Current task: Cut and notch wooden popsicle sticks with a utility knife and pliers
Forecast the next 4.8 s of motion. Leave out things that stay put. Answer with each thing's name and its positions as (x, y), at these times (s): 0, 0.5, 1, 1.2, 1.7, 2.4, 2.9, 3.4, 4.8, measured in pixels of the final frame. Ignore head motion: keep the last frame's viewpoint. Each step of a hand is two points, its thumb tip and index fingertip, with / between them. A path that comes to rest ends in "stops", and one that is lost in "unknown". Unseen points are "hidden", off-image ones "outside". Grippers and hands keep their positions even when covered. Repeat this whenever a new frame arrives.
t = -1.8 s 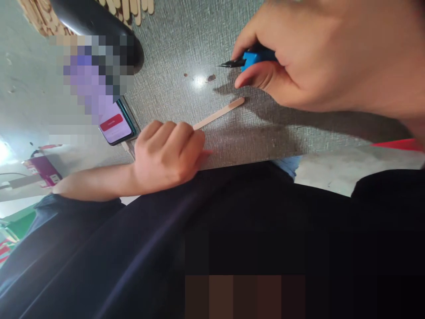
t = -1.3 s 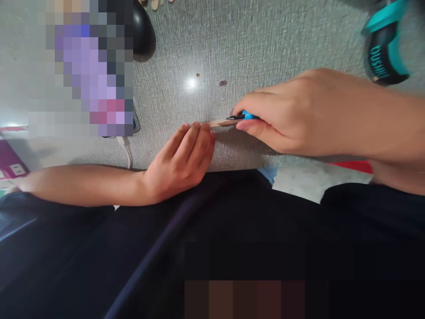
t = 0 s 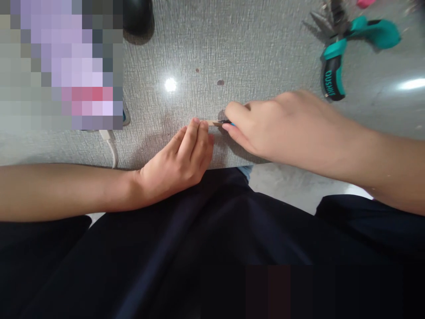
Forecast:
blue utility knife: (228, 123) (227, 123) (222, 124) (219, 124) (231, 125) (232, 125) (232, 124) (235, 124) (231, 124)
right hand: (230, 124)/(236, 122) (230, 125)/(235, 122) (248, 132)/(233, 129) (254, 133)/(235, 129) (233, 127)/(242, 125) (226, 128)/(241, 123) (226, 125)/(240, 122) (231, 127)/(244, 122) (227, 125)/(239, 123)

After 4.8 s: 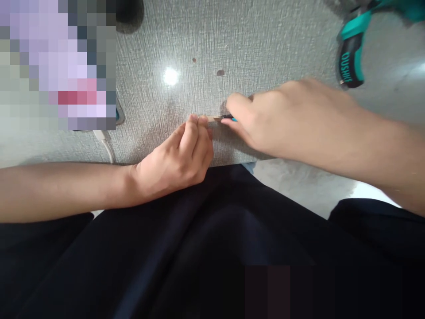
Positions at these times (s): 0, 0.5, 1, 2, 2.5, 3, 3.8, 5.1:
right hand: (227, 120)/(241, 116) (229, 119)/(245, 113) (228, 120)/(243, 115) (237, 120)/(245, 120) (226, 125)/(246, 119) (228, 125)/(247, 122) (223, 122)/(238, 118) (220, 126)/(240, 122)

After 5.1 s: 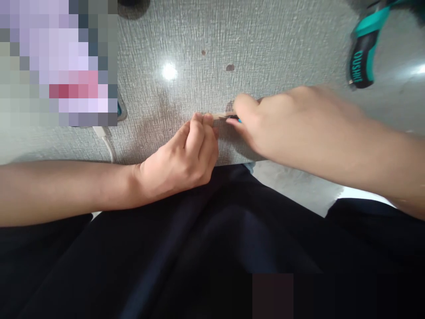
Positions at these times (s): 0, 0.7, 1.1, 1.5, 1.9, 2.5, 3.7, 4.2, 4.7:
left hand: (195, 147)/(219, 124) (196, 147)/(219, 124) (198, 151)/(223, 125) (199, 152)/(224, 126) (197, 150)/(221, 126) (200, 153)/(227, 127) (196, 148)/(221, 129) (196, 149)/(224, 130) (210, 152)/(209, 129)
right hand: (225, 125)/(246, 120) (227, 124)/(245, 120) (228, 123)/(244, 119) (268, 129)/(246, 126) (231, 124)/(244, 121) (225, 127)/(246, 120) (220, 131)/(250, 128) (237, 122)/(247, 128) (229, 119)/(238, 115)

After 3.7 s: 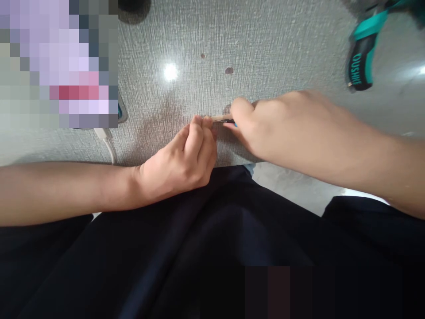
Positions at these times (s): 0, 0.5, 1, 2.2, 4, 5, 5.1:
blue utility knife: (231, 122) (228, 121) (230, 117) (339, 132) (294, 146) (301, 126) (303, 126)
wooden popsicle stick: (216, 118) (217, 119) (213, 119) (205, 108) (214, 95) (211, 94) (212, 97)
left hand: (196, 149)/(221, 131) (196, 150)/(223, 132) (210, 153)/(209, 131) (205, 150)/(206, 121) (201, 133)/(208, 112) (203, 135)/(205, 112) (205, 138)/(205, 113)
right hand: (220, 133)/(250, 130) (236, 124)/(247, 129) (229, 121)/(238, 117) (239, 129)/(236, 92) (221, 117)/(229, 124) (224, 112)/(221, 98) (225, 112)/(221, 96)

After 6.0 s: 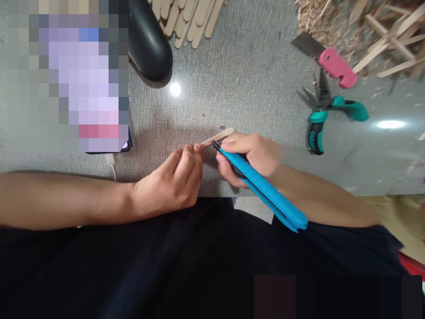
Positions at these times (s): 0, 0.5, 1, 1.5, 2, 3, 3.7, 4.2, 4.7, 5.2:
blue utility knife: (262, 186) (262, 186) (260, 194) (251, 194) (251, 192) (257, 199) (247, 196) (246, 199) (252, 201) (247, 197)
left hand: (202, 175)/(201, 154) (200, 173)/(201, 153) (200, 176)/(204, 154) (200, 173)/(203, 151) (196, 172)/(203, 151) (198, 169)/(203, 151) stops
right hand: (214, 158)/(226, 164) (213, 157)/(227, 163) (213, 154)/(213, 161) (209, 160)/(213, 167) (210, 159)/(219, 171) (208, 161)/(209, 159) (212, 160)/(207, 163) stops

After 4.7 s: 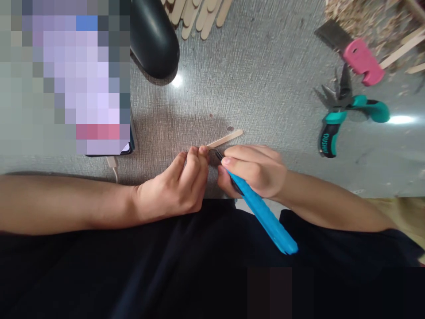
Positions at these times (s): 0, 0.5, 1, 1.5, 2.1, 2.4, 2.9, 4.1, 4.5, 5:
blue utility knife: (259, 206) (255, 204) (258, 208) (268, 208) (278, 216) (336, 204) (316, 168) (244, 181) (247, 198) (238, 195)
wooden popsicle stick: (214, 144) (215, 144) (214, 144) (229, 146) (225, 146) (221, 133) (222, 133) (215, 126) (212, 132) (210, 132)
left hand: (201, 173)/(208, 153) (200, 171)/(208, 152) (200, 171)/(210, 156) (218, 192)/(218, 161) (221, 159)/(205, 169) (223, 156)/(209, 156) (237, 156)/(205, 162) (242, 146)/(197, 144) (222, 146)/(193, 150) (211, 146)/(193, 152)
right hand: (217, 165)/(216, 166) (219, 163)/(214, 169) (217, 161)/(214, 171) (227, 168)/(225, 175) (228, 178)/(229, 182) (249, 157)/(245, 154) (251, 137)/(259, 116) (214, 137)/(220, 162) (202, 152)/(219, 177) (202, 144)/(220, 170)

